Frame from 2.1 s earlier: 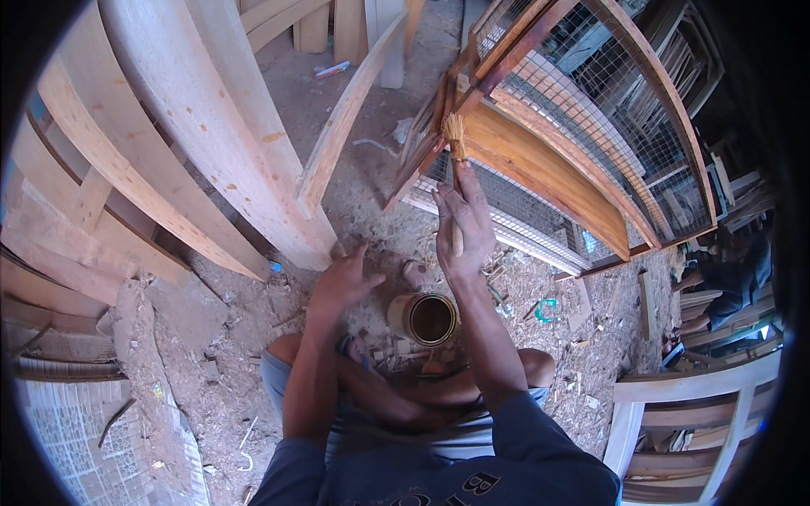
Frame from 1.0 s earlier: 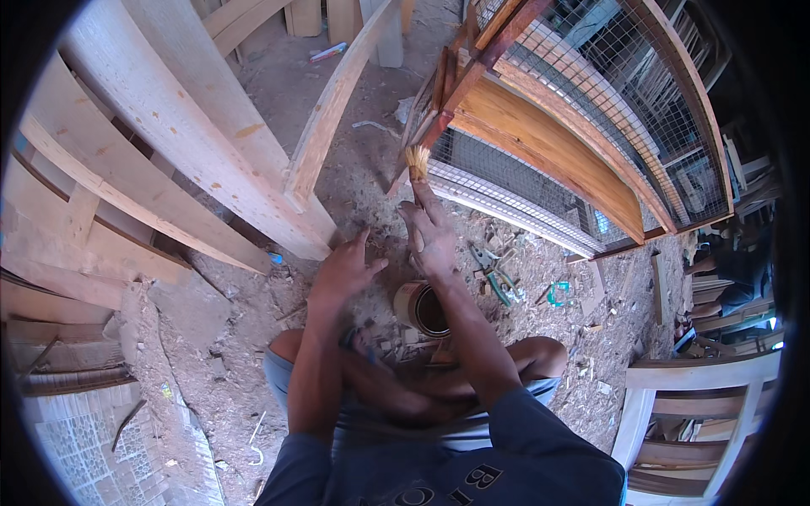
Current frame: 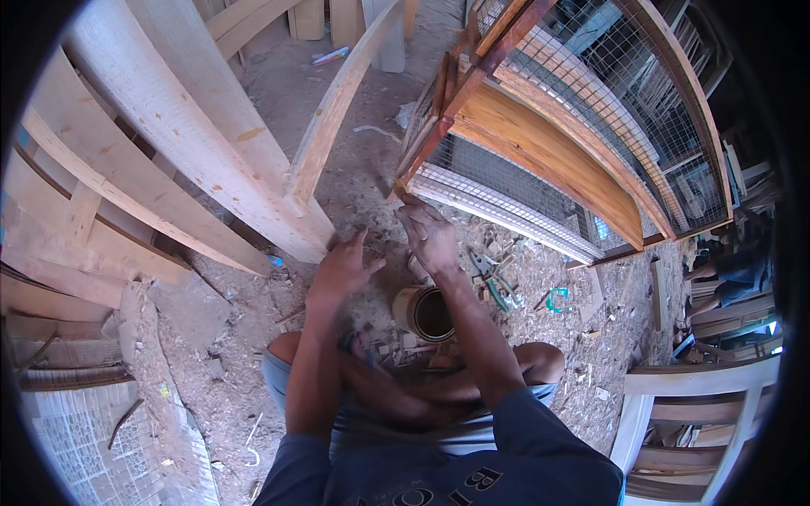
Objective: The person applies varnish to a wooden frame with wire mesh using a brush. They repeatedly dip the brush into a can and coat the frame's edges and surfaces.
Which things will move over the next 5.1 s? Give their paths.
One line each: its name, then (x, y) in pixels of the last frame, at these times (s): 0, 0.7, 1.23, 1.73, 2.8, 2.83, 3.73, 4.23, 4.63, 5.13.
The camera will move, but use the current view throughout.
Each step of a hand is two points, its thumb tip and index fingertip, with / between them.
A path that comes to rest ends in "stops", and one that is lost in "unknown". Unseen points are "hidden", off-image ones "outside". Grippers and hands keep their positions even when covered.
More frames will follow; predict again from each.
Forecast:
wooden-handled paintbrush: (406, 197) (432, 183) (377, 192) (414, 155) (399, 171) (402, 164) (411, 133) (443, 143) (464, 230) (557, 86)
left hand: (382, 265)/(361, 230) (387, 261)/(367, 227) (386, 252)/(371, 231) (386, 252)/(367, 227) (394, 262)/(376, 253) (394, 262)/(376, 252) (395, 265)/(379, 251) (396, 265)/(379, 241) (389, 267)/(373, 239) (379, 269)/(361, 238)
right hand: (406, 215)/(406, 209) (428, 213)/(432, 207) (397, 188)/(379, 182) (436, 147)/(414, 139) (417, 168)/(400, 162) (426, 158)/(408, 152) (431, 132)/(408, 126) (454, 185)/(442, 170) (471, 252)/(467, 240) (567, 120)/(577, 105)

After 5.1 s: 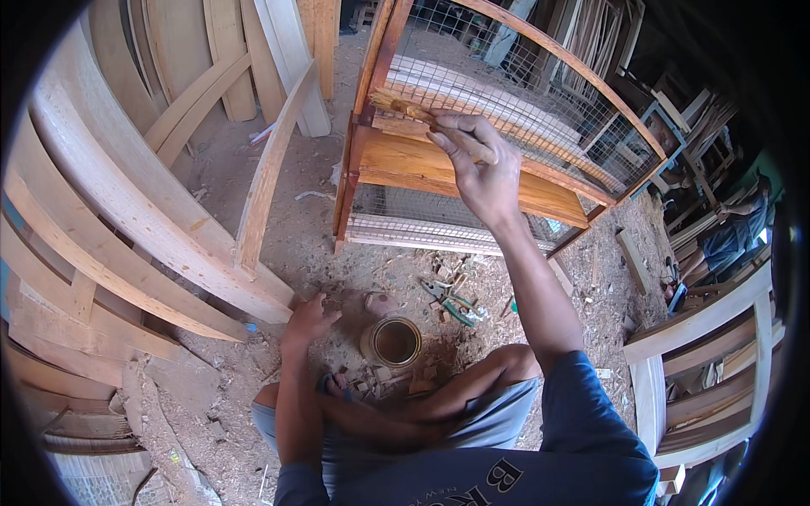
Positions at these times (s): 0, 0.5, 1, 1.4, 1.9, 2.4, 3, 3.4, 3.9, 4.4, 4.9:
wooden-handled paintbrush: (420, 116) (516, 147) (456, 135) (578, 179) (478, 153) (576, 232) (496, 247) (508, 259) (556, 216) (593, 224) (580, 207)
left hand: (341, 316)/(321, 293) (341, 314)/(324, 293) (312, 320)/(305, 303) (270, 328)/(262, 312) (272, 347)/(257, 331) (266, 347)/(254, 332) (257, 345)/(248, 332) (244, 345)/(241, 336) (236, 355)/(233, 355) (235, 344)/(232, 345) (240, 343)/(235, 344)
right hand: (437, 141)/(443, 125) (523, 152)/(526, 147) (470, 151)/(464, 145) (584, 191)/(583, 181) (481, 169)/(482, 155) (576, 247)/(572, 247) (512, 273)/(505, 266) (522, 299)/(508, 280) (563, 239)/(541, 211) (589, 247)/(585, 228) (569, 231)/(569, 214)

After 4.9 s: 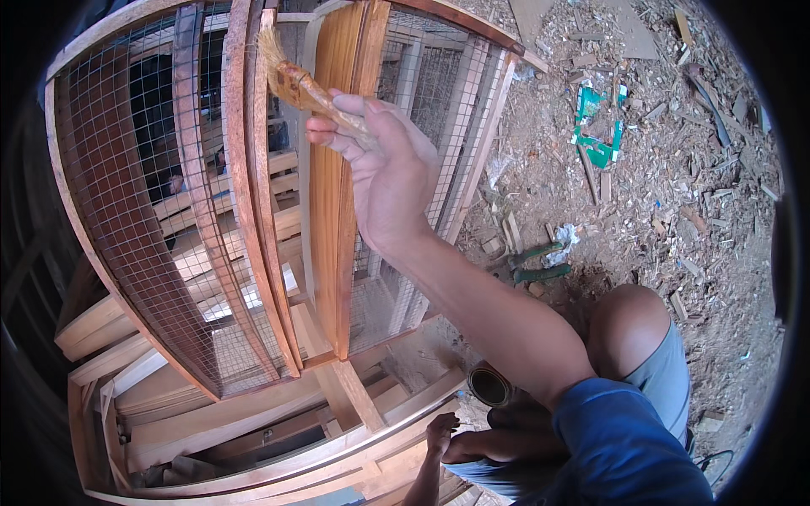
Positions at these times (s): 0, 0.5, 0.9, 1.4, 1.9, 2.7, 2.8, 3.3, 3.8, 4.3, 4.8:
wooden-handled paintbrush: (305, 92) (319, 290) (290, 59) (300, 214) (313, 78) (332, 377) (346, 365) (509, 230) (481, 399) (504, 373) (494, 394)
left hand: (452, 416)/(455, 413) (461, 418)/(461, 416) (458, 423)/(460, 420) (455, 423)/(455, 420) (457, 422)/(460, 416) (457, 428)/(455, 424) (456, 427)/(456, 423) (470, 409)/(468, 403) (466, 351)/(464, 342) (458, 349)/(456, 339) (481, 350)/(473, 335)
right hand: (381, 106)/(340, 102) (360, 285)/(339, 287) (396, 50)/(370, 48) (334, 244)/(324, 231) (360, 50)/(345, 55) (349, 370)/(347, 373) (353, 361)/(352, 362) (559, 273)/(567, 222) (496, 411)/(490, 400) (502, 375)/(497, 370) (505, 404)/(504, 397)

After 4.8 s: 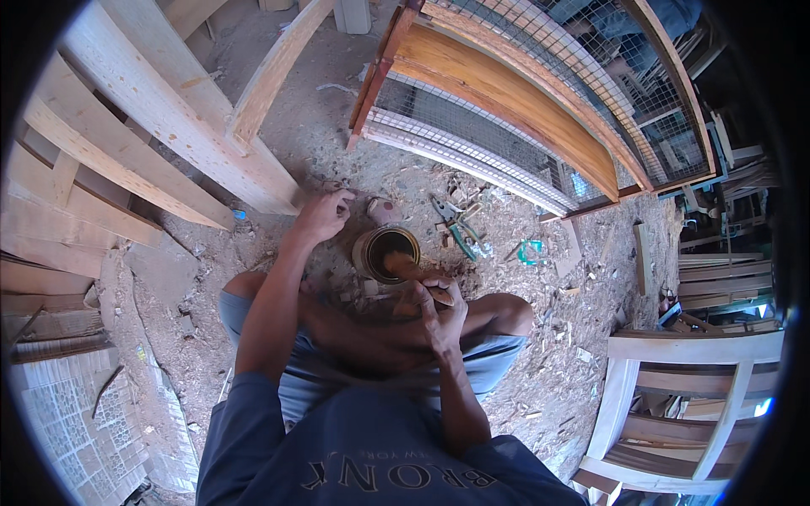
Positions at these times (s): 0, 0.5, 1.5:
wooden-handled paintbrush: (410, 269) (416, 284) (431, 283)
left hand: (346, 215)/(351, 198) (368, 269)/(375, 230) (372, 281)/(372, 228)
right hand: (419, 286)/(427, 280) (418, 301)/(426, 292) (451, 283)/(450, 293)

